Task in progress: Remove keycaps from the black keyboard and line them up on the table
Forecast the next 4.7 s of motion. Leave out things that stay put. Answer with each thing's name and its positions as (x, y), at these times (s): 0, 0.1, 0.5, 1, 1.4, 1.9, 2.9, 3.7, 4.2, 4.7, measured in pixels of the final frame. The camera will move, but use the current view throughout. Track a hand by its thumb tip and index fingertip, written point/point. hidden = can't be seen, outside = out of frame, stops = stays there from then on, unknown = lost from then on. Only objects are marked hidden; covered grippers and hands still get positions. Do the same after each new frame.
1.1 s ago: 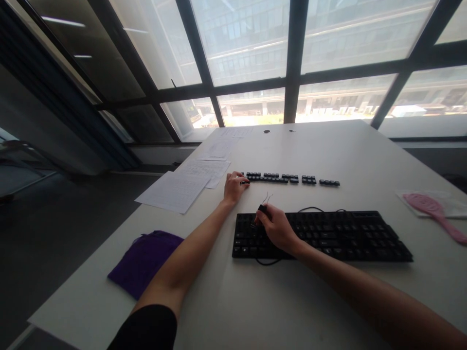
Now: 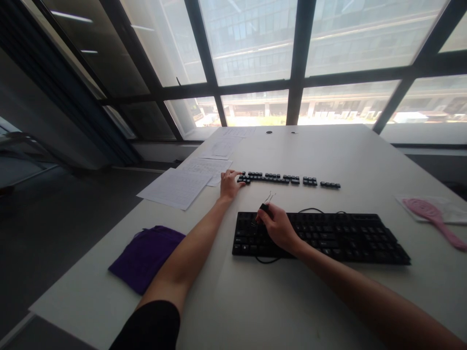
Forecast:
wire keycap puller with black handle: (265, 206) (265, 206) (270, 203) (272, 203) (268, 207) (260, 210) (270, 205) (273, 202) (277, 201) (277, 200)
left hand: (244, 182)/(242, 173) (245, 183)/(243, 172) (246, 183)/(242, 171) (245, 182)/(241, 171) (245, 181)/(242, 172) (249, 209)/(255, 208) (261, 223)/(261, 217) (264, 223)/(267, 219) (274, 248)/(277, 239) (264, 224)/(268, 213)
right hand: (259, 210)/(259, 218) (259, 210)/(259, 218) (263, 207)/(263, 213) (264, 206)/(264, 210) (263, 212)/(265, 219) (258, 215)/(260, 220) (265, 210)/(265, 216) (267, 205)/(267, 211) (270, 201)/(270, 208) (270, 201)/(269, 209)

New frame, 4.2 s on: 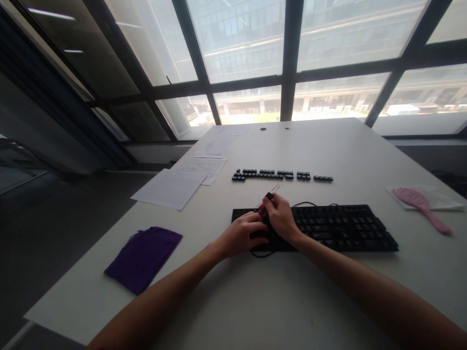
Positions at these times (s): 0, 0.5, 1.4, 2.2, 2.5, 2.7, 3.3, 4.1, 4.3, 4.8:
wire keycap puller with black handle: (270, 196) (270, 196) (270, 197) (269, 197) (269, 197) (269, 197) (270, 193) (266, 208) (268, 208) (270, 201)
black keycap: (259, 211) (259, 210) (247, 203) (246, 180) stops
left hand: (268, 242)/(271, 234) (258, 220)/(261, 209) (249, 205)/(251, 201) (249, 182)/(249, 178) (247, 180)/(248, 176) (247, 180)/(248, 176) (245, 202)/(253, 201) (260, 226)/(263, 221) (264, 224)/(264, 221) (262, 218)/(262, 210)
right hand: (263, 197)/(264, 204) (263, 197)/(263, 205) (262, 197)/(262, 206) (262, 198)/(261, 206) (261, 199)/(261, 207) (261, 199)/(261, 207) (264, 197)/(264, 202) (262, 215)/(262, 221) (264, 211)/(264, 218) (265, 205)/(264, 209)

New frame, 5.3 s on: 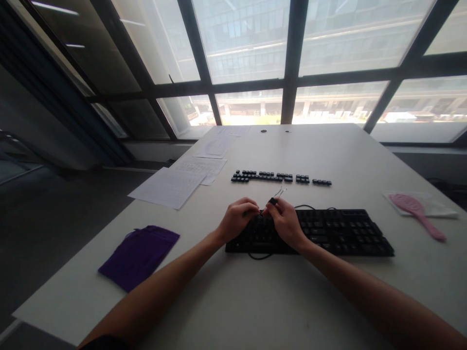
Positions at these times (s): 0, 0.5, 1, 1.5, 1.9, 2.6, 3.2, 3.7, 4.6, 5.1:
wire keycap puller with black handle: (274, 200) (274, 200) (274, 201) (273, 202) (268, 205) (270, 205) (270, 205) (269, 205) (275, 201) (268, 209)
black keycap: (259, 211) (255, 209) (251, 208) (250, 208) (258, 210) (260, 207) (249, 192) (250, 181) stops
left hand: (258, 212)/(260, 215) (255, 232)/(258, 225) (253, 210)/(256, 205) (254, 208)/(255, 204) (259, 211)/(259, 209) (259, 212)/(262, 206) (250, 193)/(250, 190) (251, 183)/(254, 180) (253, 194)/(258, 193) (258, 219)/(264, 222)
right hand: (267, 204)/(267, 211) (267, 203)/(266, 211) (267, 203)/(267, 211) (266, 205)/(265, 212) (262, 212)/(260, 214) (262, 209)/(262, 210) (262, 209)/(263, 211) (261, 210)/(262, 212) (268, 206)/(267, 209) (263, 214)/(263, 220)

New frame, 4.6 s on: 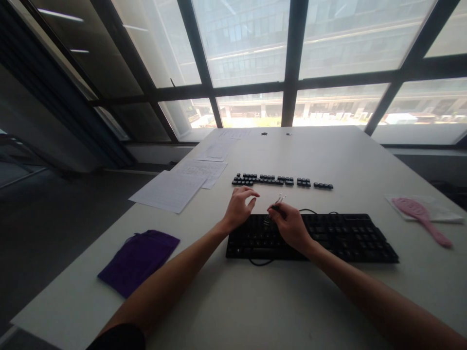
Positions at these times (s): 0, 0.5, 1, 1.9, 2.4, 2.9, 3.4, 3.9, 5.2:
wire keycap puller with black handle: (277, 205) (269, 213) (272, 212) (277, 205) (275, 205) (274, 206) (274, 206) (281, 201) (284, 206)
black keycap: hidden hidden hidden (269, 219) (253, 192) (255, 183) (255, 183) hidden (256, 184)
left hand: (254, 198)/(259, 197) (259, 224)/(265, 226) (269, 232)/(270, 228) (266, 221)/(270, 216) (252, 194)/(254, 193) (255, 186)/(257, 184) (255, 186)/(257, 183) (260, 191)/(263, 190) (275, 227)/(278, 219)
right hand: (269, 210)/(268, 214) (264, 219)/(264, 225) (267, 216)/(270, 225) (271, 207)/(272, 213) (269, 208)/(270, 216) (269, 209)/(270, 218) (268, 208)/(269, 218) (274, 206)/(274, 211) (278, 211)/(278, 215)

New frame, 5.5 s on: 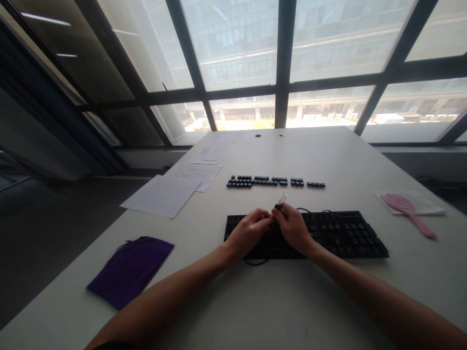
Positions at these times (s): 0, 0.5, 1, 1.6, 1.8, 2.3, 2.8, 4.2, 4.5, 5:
black keycap: (271, 220) (271, 219) (261, 208) (252, 190) (253, 191) (254, 187) stops
left hand: (269, 226)/(275, 225) (269, 225)/(275, 220) (261, 212)/(264, 208) (254, 192)/(255, 191) (254, 192)/(254, 191) (255, 189)/(256, 188) (254, 186)/(255, 185) (275, 230)/(276, 228) (277, 230)/(277, 227) (273, 226)/(276, 215)

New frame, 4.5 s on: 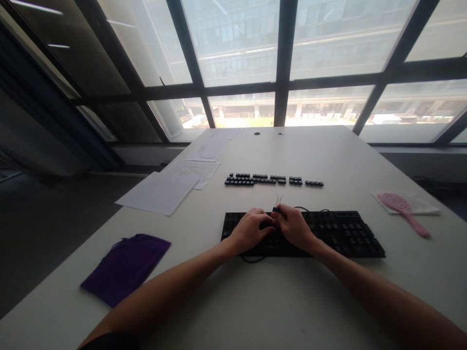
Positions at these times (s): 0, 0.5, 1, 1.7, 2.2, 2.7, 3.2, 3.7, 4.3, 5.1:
wire keycap puller with black handle: (277, 208) (283, 202) (285, 201) (286, 200) (281, 203) stops
black keycap: hidden (271, 216) (271, 214) (274, 218) (268, 212) (263, 207) (264, 190) (264, 190) (252, 198) (252, 198)
left hand: (275, 228)/(275, 225) (271, 224)/(274, 213) (271, 218)/(272, 222) (272, 226)/(276, 223) (270, 214)/(272, 214) (265, 208)/(265, 205) (249, 190)/(250, 190) (262, 191)/(267, 192) (254, 201)/(249, 200) (251, 191)/(250, 192)
right hand: (274, 212)/(276, 220) (276, 206)/(276, 212) (278, 203)/(278, 208) (279, 201)/(279, 206) (272, 209)/(276, 210) (275, 205)/(278, 208) (273, 206)/(277, 209) stops

